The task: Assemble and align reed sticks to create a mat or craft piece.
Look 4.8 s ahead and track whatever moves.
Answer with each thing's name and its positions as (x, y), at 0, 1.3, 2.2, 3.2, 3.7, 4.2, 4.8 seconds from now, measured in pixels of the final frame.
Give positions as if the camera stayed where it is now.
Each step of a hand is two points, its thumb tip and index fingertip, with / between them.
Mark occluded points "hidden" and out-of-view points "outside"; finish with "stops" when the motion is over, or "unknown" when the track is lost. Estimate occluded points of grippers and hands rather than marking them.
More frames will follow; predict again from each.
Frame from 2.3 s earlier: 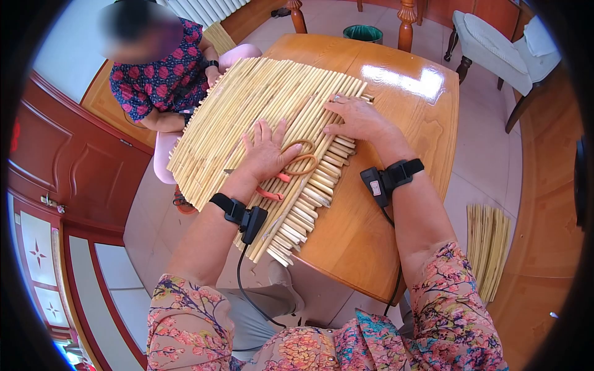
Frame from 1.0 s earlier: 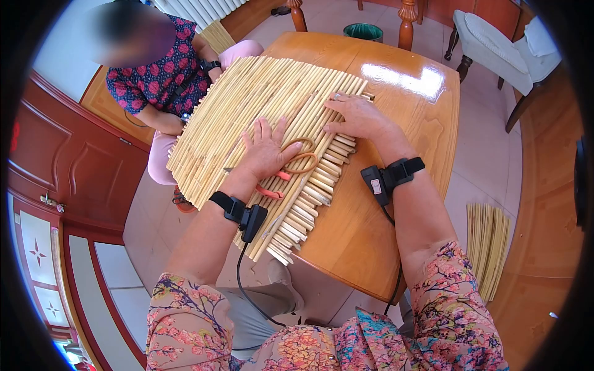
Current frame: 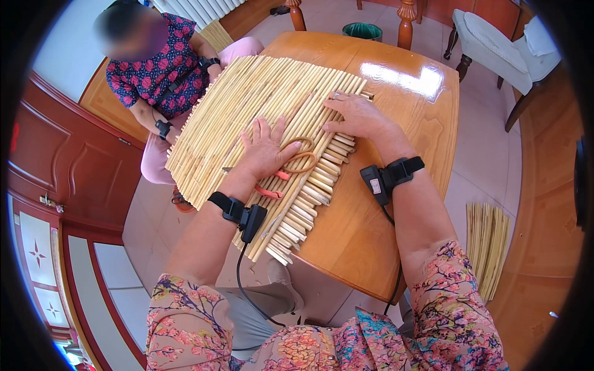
right hand: (326, 126)/(328, 101) (326, 125)/(327, 100) (326, 126)/(327, 101) (326, 126)/(328, 102) (325, 125)/(327, 98) (324, 123)/(323, 100) (323, 126)/(315, 110)

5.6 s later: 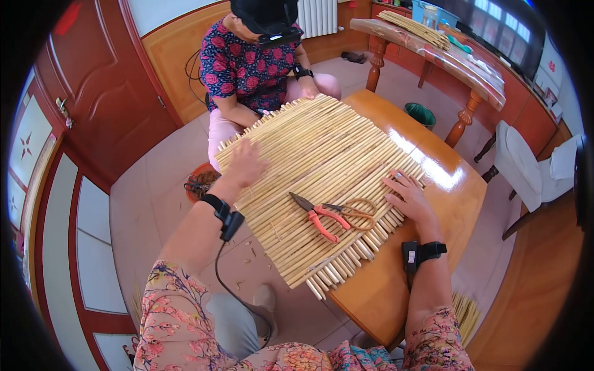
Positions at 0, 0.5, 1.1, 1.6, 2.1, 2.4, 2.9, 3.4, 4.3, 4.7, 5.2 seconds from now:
left hand: (271, 160)/(258, 140) (250, 155)/(236, 140) (254, 157)/(238, 143) (288, 142)/(270, 123) (301, 152)/(285, 123) (308, 134)/(289, 117) (307, 133)/(291, 118) (310, 142)/(303, 122) (317, 147)/(317, 129) (316, 149)/(322, 131) (322, 151)/(324, 131)

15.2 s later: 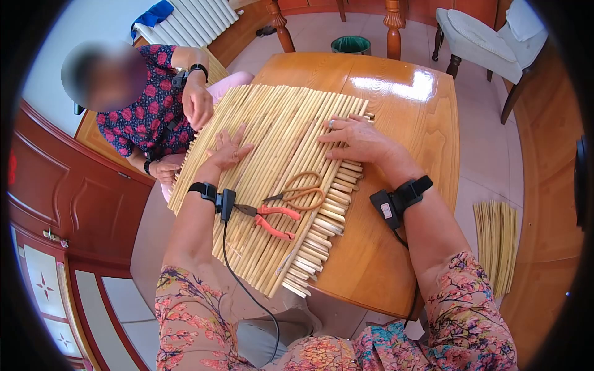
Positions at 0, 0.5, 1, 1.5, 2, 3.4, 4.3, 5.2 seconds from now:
left hand: (254, 144)/(243, 123) (253, 222)/(290, 211) (256, 145)/(242, 124) stops

